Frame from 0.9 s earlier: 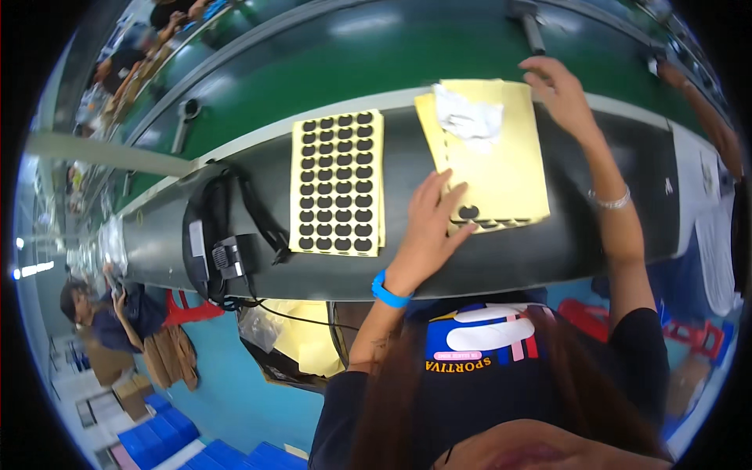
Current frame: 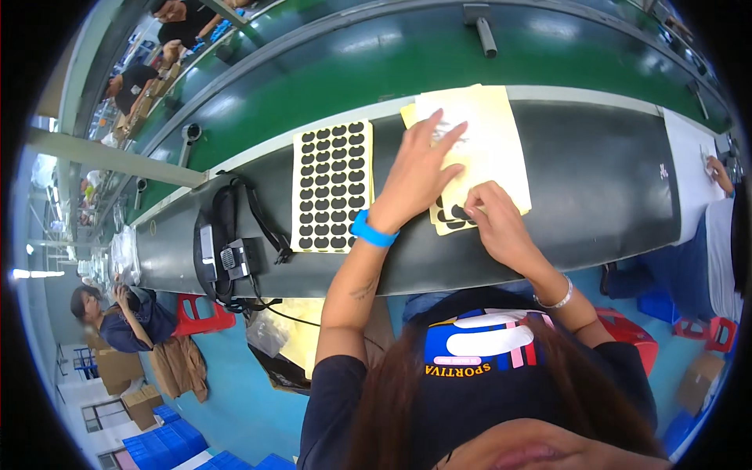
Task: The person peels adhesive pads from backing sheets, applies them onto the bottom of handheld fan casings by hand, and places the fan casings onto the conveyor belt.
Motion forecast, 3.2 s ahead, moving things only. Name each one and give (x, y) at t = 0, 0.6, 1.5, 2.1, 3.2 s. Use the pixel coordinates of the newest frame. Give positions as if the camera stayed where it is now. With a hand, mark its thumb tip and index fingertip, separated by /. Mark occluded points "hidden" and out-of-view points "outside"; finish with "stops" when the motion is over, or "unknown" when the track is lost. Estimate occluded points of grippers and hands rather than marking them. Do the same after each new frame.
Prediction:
yellow backing sheet: (476, 150) (476, 150) (473, 152) (527, 145) (188, 314)
crumpled white cloth: (444, 127) (402, 145) (410, 134) (453, 123) (462, 115)
black oval adhesive pad: (459, 213) (502, 180) hidden hidden (595, 120)
left hand: (458, 170)/(463, 131) (383, 149)/(384, 138) (427, 166)/(416, 133) (475, 155)/(467, 130) (190, 337)/(182, 332)
right hand: (472, 210)/(475, 206) (517, 179)/(515, 177) (537, 148)/(538, 143) (580, 126)/(577, 124) (602, 125)/(596, 118)

